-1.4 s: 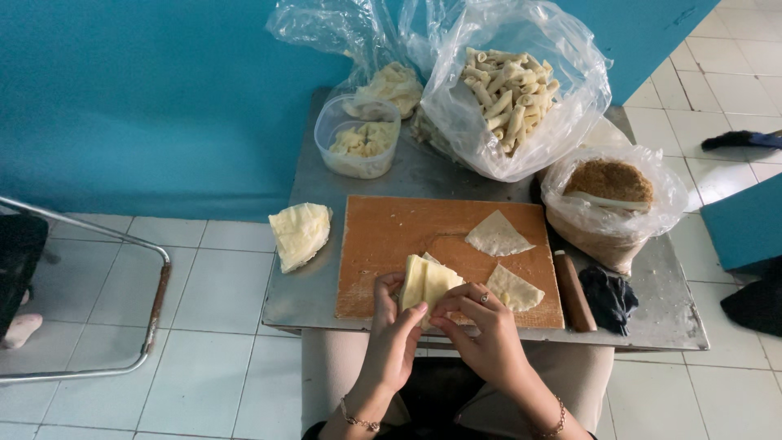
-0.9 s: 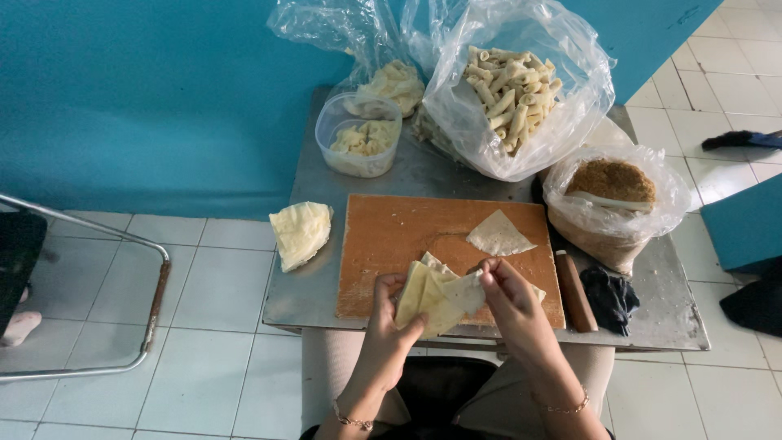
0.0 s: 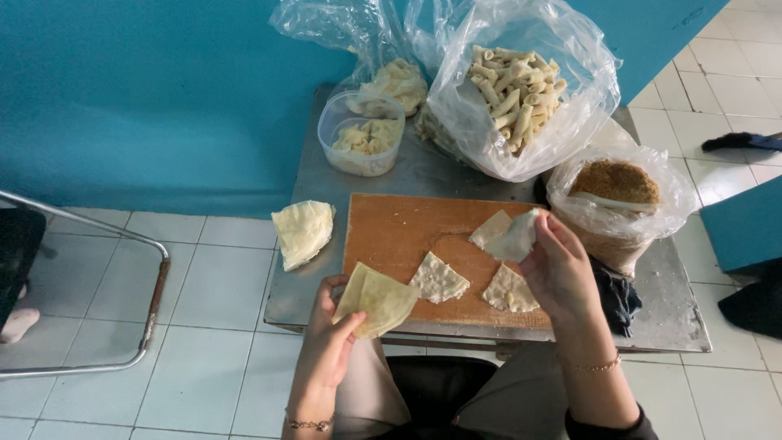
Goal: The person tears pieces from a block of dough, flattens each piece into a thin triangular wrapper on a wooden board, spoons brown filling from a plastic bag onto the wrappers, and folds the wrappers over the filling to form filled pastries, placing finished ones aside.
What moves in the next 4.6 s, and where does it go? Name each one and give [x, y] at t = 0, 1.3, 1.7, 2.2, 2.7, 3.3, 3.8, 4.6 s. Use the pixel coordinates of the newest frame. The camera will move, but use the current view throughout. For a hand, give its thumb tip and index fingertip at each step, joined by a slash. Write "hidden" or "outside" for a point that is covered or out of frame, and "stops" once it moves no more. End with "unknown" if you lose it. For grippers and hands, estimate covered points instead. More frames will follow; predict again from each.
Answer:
stack of pale yellow wrappers: [374, 299] [352, 298] [373, 299] [391, 297] [400, 301] [414, 309] [400, 330] [320, 286]
thin triangular wrapper: [514, 238] [437, 227] stops
thin triangular wrapper: hidden hidden hidden hidden hidden [432, 303] [450, 284] [387, 260]
left hand: [362, 314]/[352, 279] [344, 312]/[327, 282] [364, 311]/[350, 281] [376, 313]/[368, 276] [409, 338]/[390, 279] [413, 335]/[400, 287] [390, 348]/[388, 300] [314, 295]/[309, 255]
right hand: [542, 219]/[523, 220] [459, 275]/[461, 259] [462, 292]/[463, 285] [453, 321]/[459, 299] [421, 330]/[416, 316] [448, 279]/[446, 282] [478, 256]/[461, 254] [386, 278]/[388, 265]

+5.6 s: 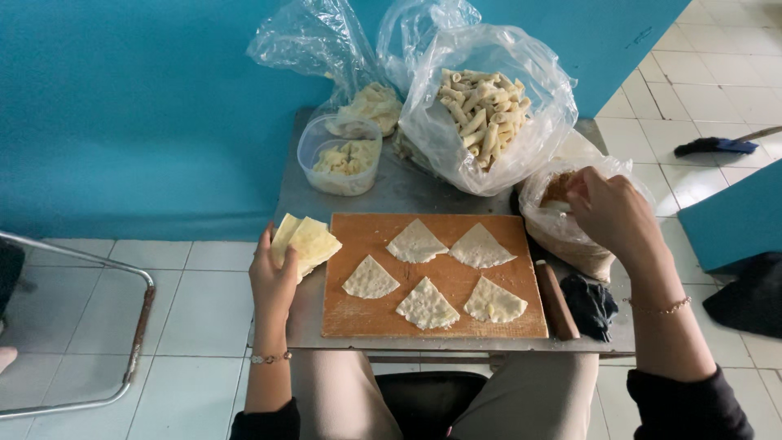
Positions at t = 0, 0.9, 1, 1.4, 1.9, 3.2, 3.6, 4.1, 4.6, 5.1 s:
clear plastic tub of paste: [340, 155] [340, 155] [340, 155] [337, 155] [356, 171] [370, 178] [371, 175] [372, 190] [379, 194] [381, 193]
left hand: [292, 245]/[271, 221] [373, 312]/[379, 297] [363, 310]/[366, 299] [307, 254]/[302, 228] [335, 125]/[347, 162] [338, 193]/[330, 191] [340, 190]/[331, 187] [347, 190]/[338, 192] stops
right hand: [575, 196]/[578, 190] [339, 159]/[330, 148] [332, 173]/[326, 155] [348, 203]/[345, 91] [318, 177]/[369, 83] [396, 201]/[368, 170] [375, 211]/[360, 192] [395, 190]/[383, 165] [417, 189]/[417, 149] [428, 188]/[424, 150]

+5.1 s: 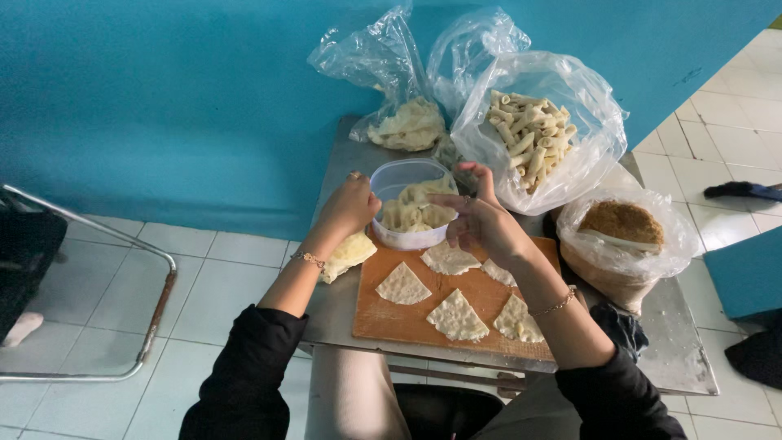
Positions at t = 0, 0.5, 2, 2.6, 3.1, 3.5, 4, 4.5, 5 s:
left hand: [381, 195]/[370, 194] [378, 190]/[370, 188] [453, 349]/[459, 324] [454, 357]/[459, 329] [457, 356]/[463, 327] [503, 379]/[505, 342] [520, 376]/[518, 335] stops
right hand: [461, 204]/[461, 166] [462, 224]/[456, 190] [499, 319]/[479, 282] [493, 336]/[461, 318] [529, 322]/[514, 286] [552, 342]/[544, 298] [549, 337]/[527, 311] [536, 354]/[513, 329] [553, 316]/[523, 294]

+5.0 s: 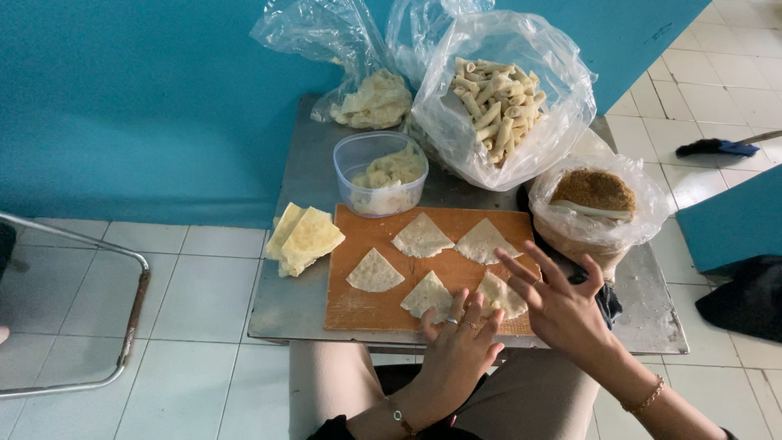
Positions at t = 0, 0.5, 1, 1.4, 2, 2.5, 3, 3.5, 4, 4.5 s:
left hand: [501, 351]/[500, 314] [486, 295]/[482, 263] [490, 285]/[485, 254] [484, 285]/[485, 257] [442, 278]/[430, 249] [445, 281]/[440, 251] [445, 279]/[442, 252] [416, 300]/[416, 285] [448, 331]/[451, 306] [448, 332]/[453, 309]
right hand: [532, 286]/[502, 267] [509, 257]/[503, 220] [520, 261]/[505, 230] [500, 267]/[492, 231] [456, 239]/[443, 204] [462, 244]/[439, 221] [461, 246]/[435, 211] [486, 287]/[477, 252] [490, 307]/[476, 280] [487, 307]/[473, 282]

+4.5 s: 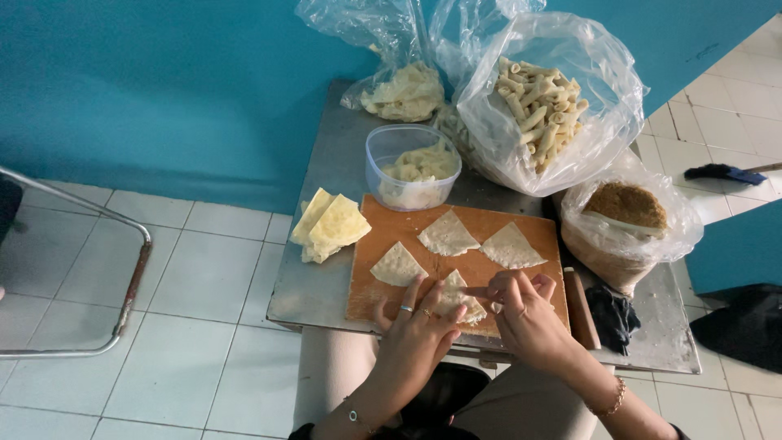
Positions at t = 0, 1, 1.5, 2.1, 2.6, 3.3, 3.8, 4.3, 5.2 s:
left hand: [456, 332]/[463, 310] [417, 306]/[412, 277] [419, 305]/[412, 281] [414, 305]/[410, 284] [415, 303]/[413, 283] [410, 301]/[411, 276] [409, 299]/[410, 275] [410, 300]/[413, 275] [403, 299]/[406, 273]
right hand: [496, 311]/[485, 285] [435, 281]/[403, 249] [431, 275]/[412, 264] [421, 287]/[402, 267] [431, 289]/[399, 267] [435, 270]/[408, 240] [433, 216]/[413, 161] [460, 205]/[439, 184] [455, 218]/[467, 195]

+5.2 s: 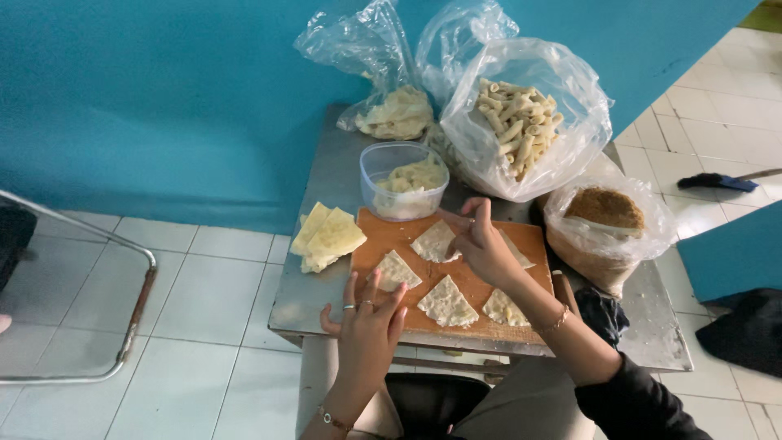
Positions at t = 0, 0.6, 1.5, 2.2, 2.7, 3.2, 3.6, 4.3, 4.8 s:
plastic bag of brown filling: [606, 229] [606, 229] [606, 229] [606, 231] [596, 234] [591, 236] stops
white plastic spoon: [602, 227] [592, 228] [584, 219] [591, 225] [591, 225] [587, 228] [581, 221] [595, 215] [604, 221]
left hand: [402, 310]/[404, 284] [412, 313]/[403, 297] [529, 261]/[516, 245] [551, 207]/[555, 205] [544, 208]/[531, 197] [573, 257]/[541, 198] [558, 221]/[540, 221] [462, 289]/[447, 277] [418, 327]/[415, 319]
right hand: [449, 229]/[459, 206] [584, 266]/[611, 237] [610, 231]/[618, 222] [614, 233]/[604, 235] [624, 253]/[628, 239] [616, 237]/[614, 233] [602, 229]/[605, 221] [616, 211]/[611, 219] [647, 222]/[641, 220]

